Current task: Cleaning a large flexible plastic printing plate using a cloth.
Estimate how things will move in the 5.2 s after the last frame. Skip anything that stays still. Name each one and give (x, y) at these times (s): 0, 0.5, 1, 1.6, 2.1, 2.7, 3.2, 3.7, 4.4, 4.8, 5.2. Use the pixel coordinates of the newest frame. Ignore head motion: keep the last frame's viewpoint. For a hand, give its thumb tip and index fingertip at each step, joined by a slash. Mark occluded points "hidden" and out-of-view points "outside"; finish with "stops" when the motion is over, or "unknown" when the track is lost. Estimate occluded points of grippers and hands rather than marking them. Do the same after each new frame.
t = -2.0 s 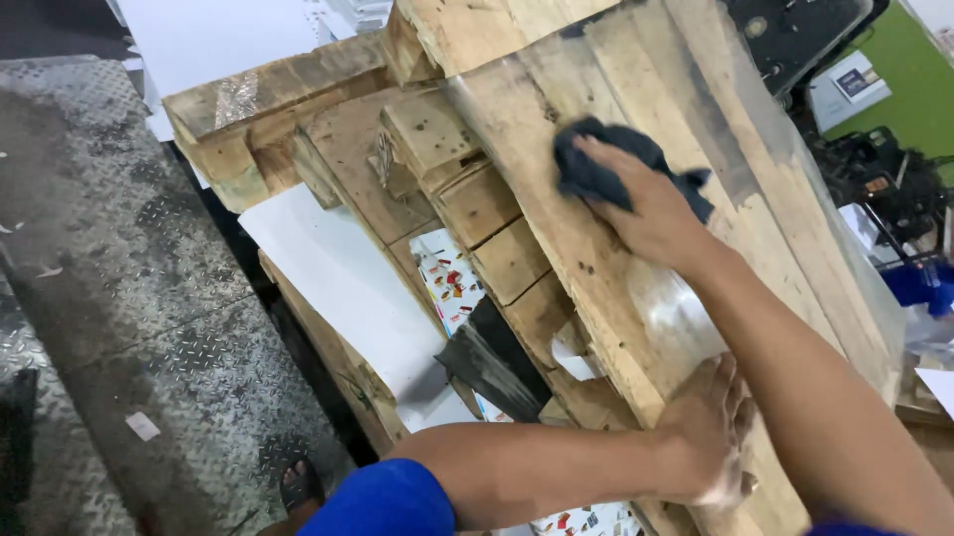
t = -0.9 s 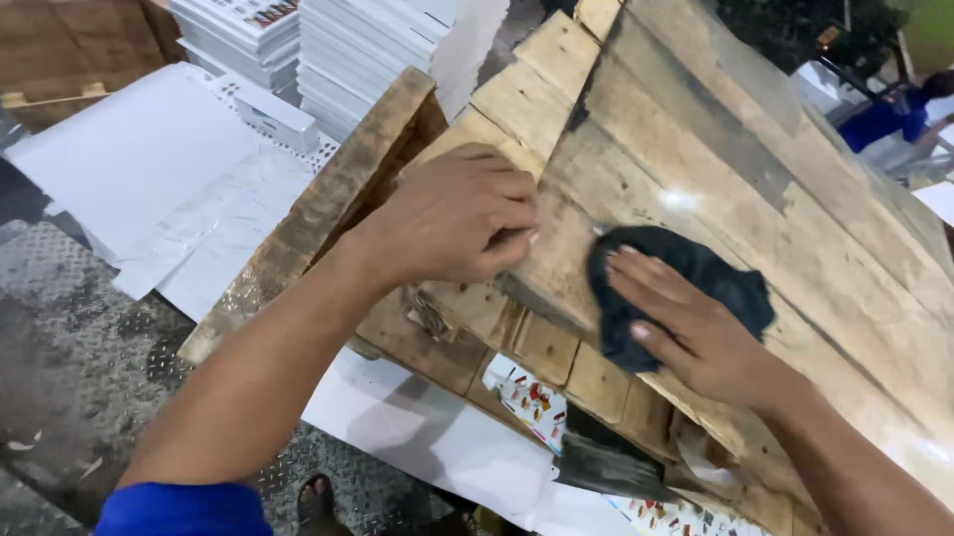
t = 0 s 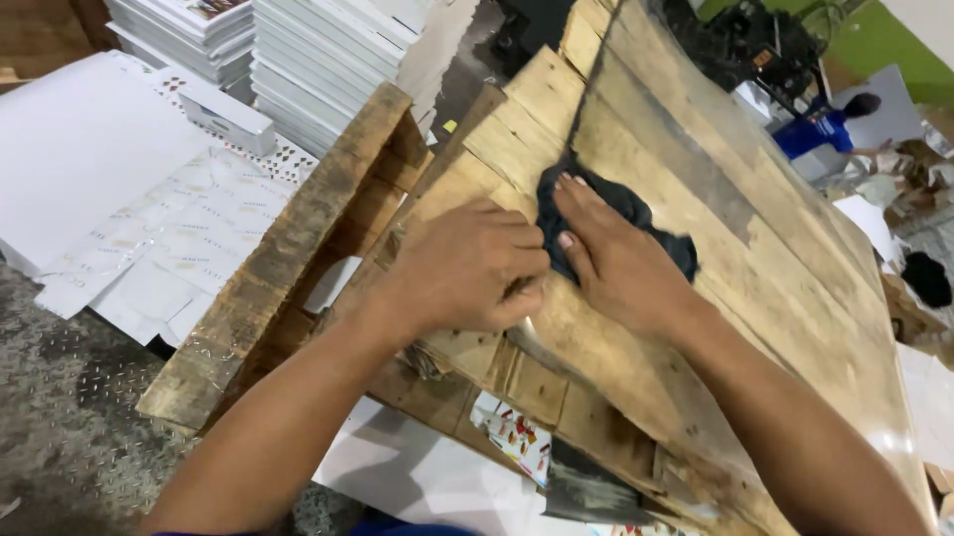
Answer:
dark cleaning cloth: (604, 220) (596, 213) (586, 199) (621, 225) (612, 293) (601, 279) (634, 263) (593, 338) (638, 343) (653, 313) (756, 387)
left hand: (543, 283)/(515, 280) (540, 285)/(512, 281) (544, 284)/(510, 283) (541, 291)/(511, 283) (530, 273)/(493, 279) (535, 287)/(502, 285) (532, 277)/(502, 283) (536, 282)/(504, 283) (541, 276)/(525, 271) (541, 274)/(524, 273) (544, 278)/(537, 275)
right hand: (569, 226)/(553, 173) (584, 198)/(574, 160) (571, 202)/(559, 168) (588, 227)/(583, 181) (590, 303)/(573, 246) (568, 293)/(560, 236) (605, 274)/(593, 225) (571, 345)/(565, 272) (620, 354)/(608, 291) (630, 330)/(613, 273) (734, 382)/(743, 335)

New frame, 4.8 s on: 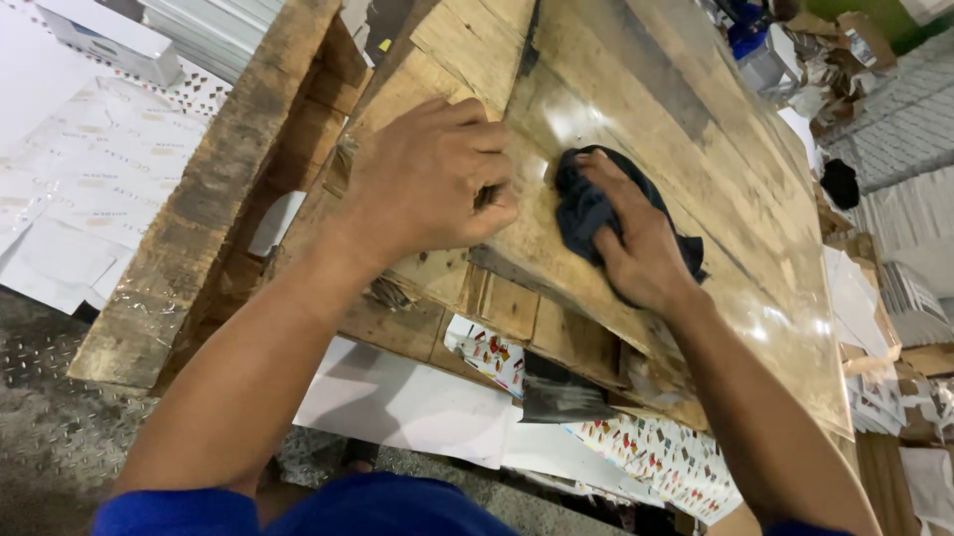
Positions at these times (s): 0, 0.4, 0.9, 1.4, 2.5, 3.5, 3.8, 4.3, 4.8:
dark cleaning cloth: (614, 213) (706, 278) (712, 304) (673, 269) (587, 253) (587, 286) (745, 344) (675, 350) (688, 355)
left hand: (500, 180)/(482, 180) (505, 182)/(496, 180) (506, 192)/(496, 190) (514, 201)/(491, 202) (495, 207)/(481, 192) (479, 187)/(463, 188) (489, 188)/(477, 197) (485, 187)/(480, 189) (474, 178)/(477, 174)
right hand: (593, 232)/(573, 175) (686, 275)/(694, 231) (702, 302)/(697, 259) (664, 266)/(658, 225) (603, 275)/(561, 219) (552, 307)/(555, 233) (727, 328)/(725, 326) (660, 393)/(640, 353) (679, 407)/(649, 378)

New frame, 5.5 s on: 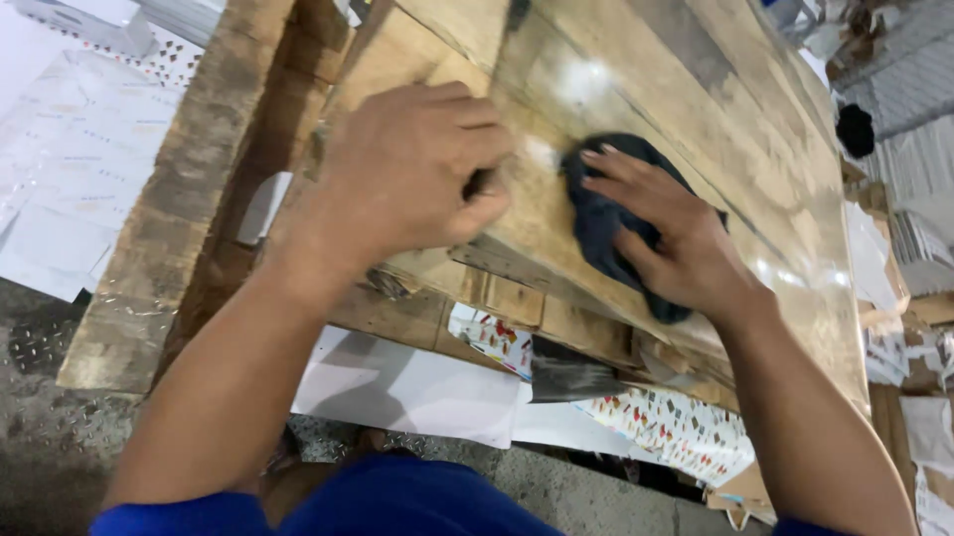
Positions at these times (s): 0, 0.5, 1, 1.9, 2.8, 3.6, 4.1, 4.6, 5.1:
dark cleaning cloth: (629, 213) (603, 212) (589, 224) (582, 180) (550, 366) (630, 349) (589, 125) (548, 129) (564, 174)
left hand: (485, 164)/(461, 169) (490, 181)/(470, 172) (483, 178)/(461, 171) (476, 168)/(457, 170) (522, 349)/(512, 302) (552, 310)/(555, 267) (532, 144)/(537, 56) (532, 159)/(537, 40) (528, 166)/(527, 45)
right hand: (618, 235)/(582, 182) (606, 222)/(569, 176) (597, 259)/(545, 213) (592, 222)/(545, 159) (580, 381)/(581, 312) (646, 346)/(634, 308) (612, 138)/(584, 107) (574, 140)/(546, 88) (561, 170)/(556, 133)

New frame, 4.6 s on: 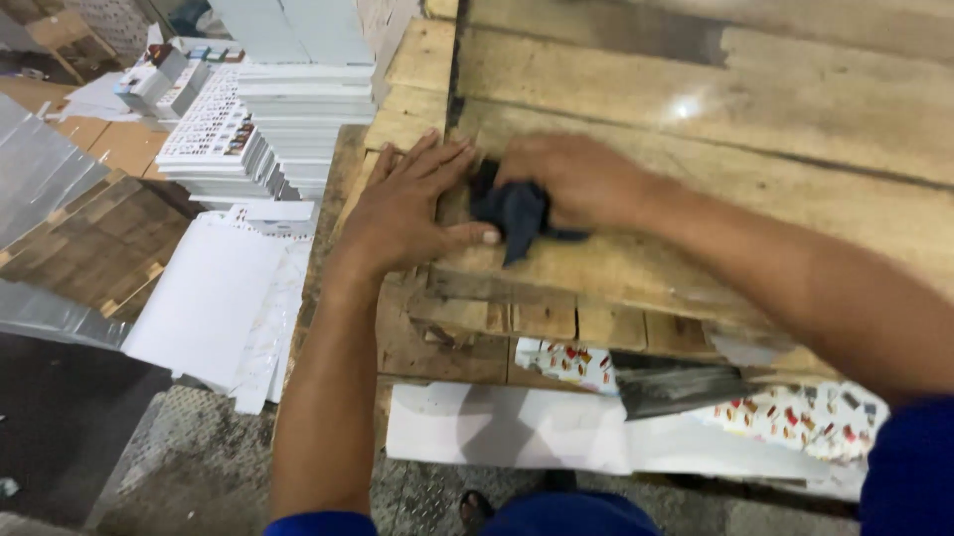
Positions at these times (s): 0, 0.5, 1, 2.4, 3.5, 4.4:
dark cleaning cloth: (514, 205) (534, 236) (557, 254) outside outside outside
left hand: (492, 241)/(470, 155) (493, 246)/(468, 160) (495, 251)/(471, 172) outside outside outside
right hand: (544, 202)/(495, 180) (528, 235)/(514, 209) (553, 262)/(537, 243) outside outside outside

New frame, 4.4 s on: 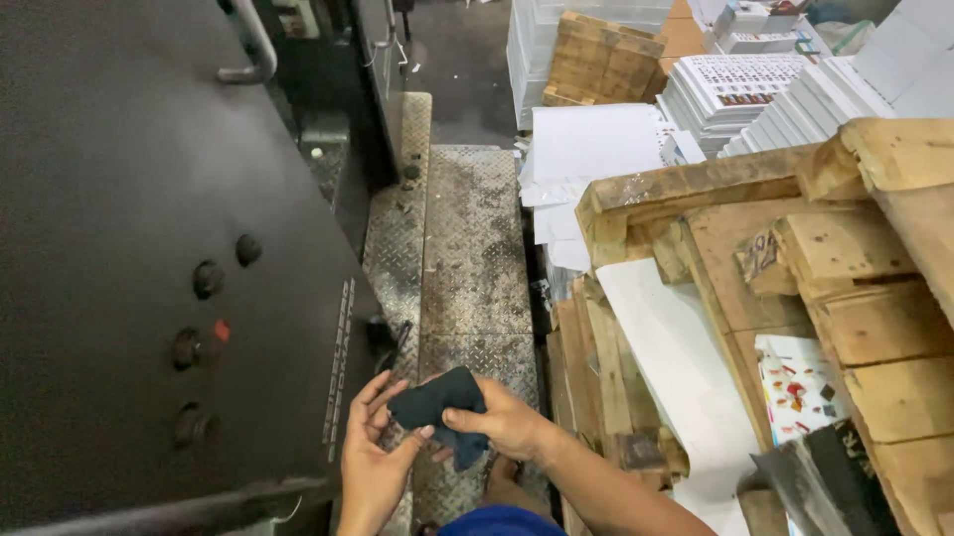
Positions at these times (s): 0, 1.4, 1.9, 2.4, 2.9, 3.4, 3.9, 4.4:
dark cleaning cloth: (444, 409) outside outside outside outside outside outside outside
left hand: (429, 438)/(387, 378) outside unknown
right hand: (447, 419)/(430, 392) outside outside outside outside outside outside outside

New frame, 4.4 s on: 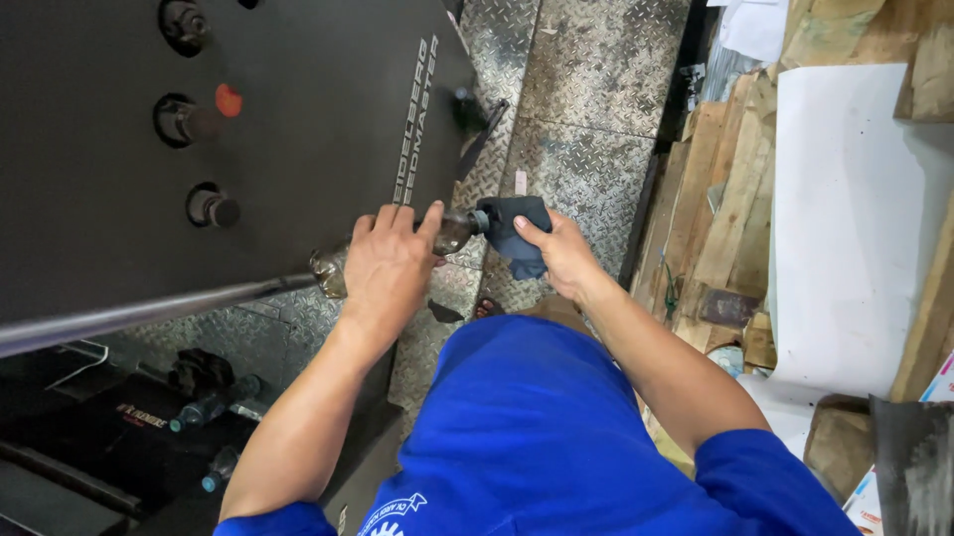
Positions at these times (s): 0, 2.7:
dark cleaning cloth: (514, 231) outside
right hand: (512, 219)/(515, 221) outside

